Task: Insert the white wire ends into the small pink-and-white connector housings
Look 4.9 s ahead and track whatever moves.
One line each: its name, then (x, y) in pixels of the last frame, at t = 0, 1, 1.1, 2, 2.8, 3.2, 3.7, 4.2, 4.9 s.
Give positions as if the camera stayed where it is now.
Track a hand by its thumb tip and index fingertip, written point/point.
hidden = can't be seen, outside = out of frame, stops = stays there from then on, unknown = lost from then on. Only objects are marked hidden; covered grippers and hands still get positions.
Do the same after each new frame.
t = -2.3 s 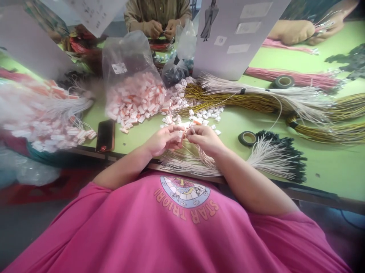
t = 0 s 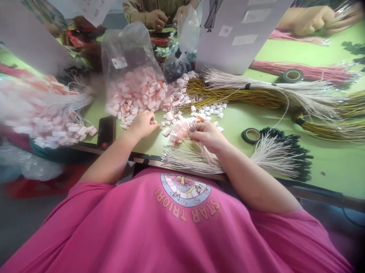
pink-and-white connector housing: (155, 122) (179, 133) (181, 133) hidden hidden hidden hidden hidden hidden
left hand: (160, 124)/(155, 122) (181, 134)/(182, 130) (181, 135)/(182, 130) (153, 118)/(152, 111) (184, 134)/(181, 132) (183, 138)/(183, 133) (184, 138)/(184, 133) (181, 137)/(182, 134) (155, 125)/(155, 124)
right hand: (190, 136)/(195, 138) (186, 133)/(187, 140) (186, 134)/(185, 141) (189, 129)/(191, 133) (187, 136)/(195, 139) (186, 136)/(193, 141) unknown

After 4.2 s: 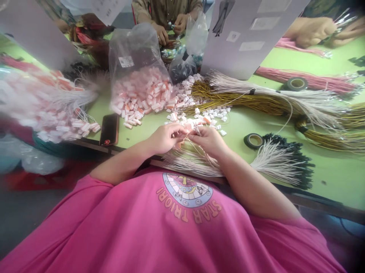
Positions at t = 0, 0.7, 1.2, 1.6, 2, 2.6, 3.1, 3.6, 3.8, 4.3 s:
pink-and-white connector housing: hidden (157, 123) (181, 134) (181, 135) (186, 135) (176, 132) hidden hidden hidden hidden
pink-and-white connector housing: hidden hidden hidden hidden hidden hidden (169, 133) (183, 134) (185, 134) (187, 133)
left hand: (184, 138)/(186, 135) (158, 125)/(159, 124) (184, 138)/(184, 132) (185, 138)/(185, 132) (185, 142)/(187, 135) (174, 134)/(177, 125) (170, 133)/(173, 129) (188, 136)/(187, 132) (188, 136)/(189, 131) (189, 136)/(190, 132)
right hand: (190, 136)/(191, 139) (192, 138)/(194, 139) (189, 137)/(193, 143) (189, 137)/(193, 143) (188, 137)/(191, 143) (192, 133)/(196, 138) (193, 136)/(196, 140) (191, 138)/(197, 141) (192, 139)/(195, 141) (192, 136)/(198, 141)

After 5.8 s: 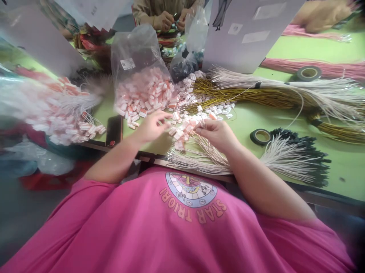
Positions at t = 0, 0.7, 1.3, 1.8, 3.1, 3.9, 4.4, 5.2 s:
handful of pink-and-white connector housings: hidden (142, 99) (157, 119) stops
pink-and-white connector housing: hidden hidden hidden (168, 124) (187, 135) (190, 128) hidden hidden
pink-and-white connector housing: hidden hidden hidden hidden hidden hidden (160, 120) (182, 134)
left hand: (169, 124)/(172, 118) (145, 97)/(145, 94) (159, 119)/(162, 115) (168, 124)/(173, 123) (189, 139)/(190, 133) (185, 133)/(188, 126) (157, 120)/(162, 118) (186, 137)/(184, 130)
right hand: (194, 130)/(199, 135) (197, 132)/(197, 134) (196, 134)/(196, 135) (195, 135)/(200, 138) (198, 138)/(203, 142) (195, 131)/(197, 137) (197, 132)/(197, 134) (192, 137)/(194, 138)

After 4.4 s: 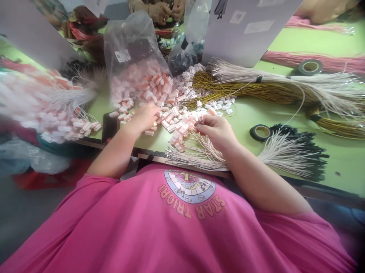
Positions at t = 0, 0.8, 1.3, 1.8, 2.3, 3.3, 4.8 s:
pink-and-white connector housing: (158, 116) (181, 130) (183, 128) (187, 132) (188, 130) (192, 129) (188, 127)
left hand: (155, 116)/(161, 114) (185, 133)/(184, 126) (186, 130)/(185, 123) (192, 135)/(192, 129) (190, 135)/(191, 127) (192, 135)/(193, 133) (190, 128)/(190, 124)
right hand: (197, 128)/(197, 130) (192, 134)/(194, 134) (195, 136)/(195, 136) (193, 136)/(193, 138) (195, 133)/(199, 138) (193, 133)/(199, 138) (196, 128)/(198, 134)

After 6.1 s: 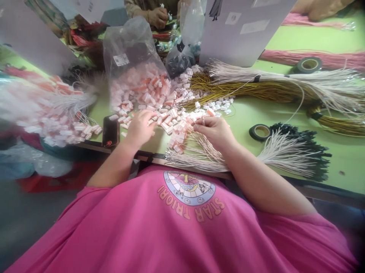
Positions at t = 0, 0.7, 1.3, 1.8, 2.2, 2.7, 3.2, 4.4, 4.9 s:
pink-and-white connector housing: (153, 120) (167, 131) (180, 133) (180, 133) (182, 133) (185, 132) hidden hidden hidden
pink-and-white connector housing: hidden hidden hidden hidden hidden hidden (150, 119) (184, 126) (184, 131)
left hand: (156, 123)/(158, 117) (167, 134)/(172, 127) (184, 137)/(185, 129) (184, 137)/(183, 130) (185, 137)/(185, 131) (185, 137)/(187, 130) (148, 120)/(153, 116) (184, 130)/(185, 122) (186, 134)/(187, 128)
right hand: (194, 127)/(194, 129) (192, 130)/(193, 134) (192, 133)/(191, 137) (193, 132)/(194, 137) (192, 133)/(193, 137) (190, 132)/(190, 136) (193, 133)/(192, 134) (195, 134)/(194, 136) (195, 133)/(195, 138)

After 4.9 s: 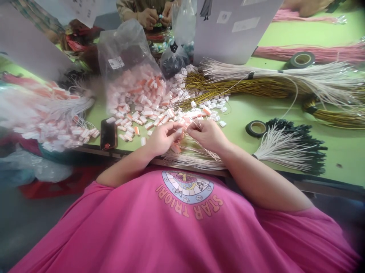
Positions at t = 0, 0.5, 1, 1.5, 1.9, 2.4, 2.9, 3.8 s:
pink-and-white connector housing: hidden hidden hidden (149, 121) (152, 122) (177, 132) (180, 131) (182, 127)
left hand: (182, 134)/(184, 128) (185, 135)/(186, 129) (185, 134)/(186, 130) (149, 124)/(150, 125) (152, 124)/(155, 121) (181, 135)/(180, 128) (184, 134)/(185, 127) (178, 133)/(182, 126)
right hand: (191, 132)/(192, 137) (190, 132)/(190, 137) (188, 132)/(190, 136) (193, 125)/(190, 125) (192, 128)/(189, 128) (189, 133)/(189, 134) (192, 133)/(193, 137) (189, 129)/(189, 133)

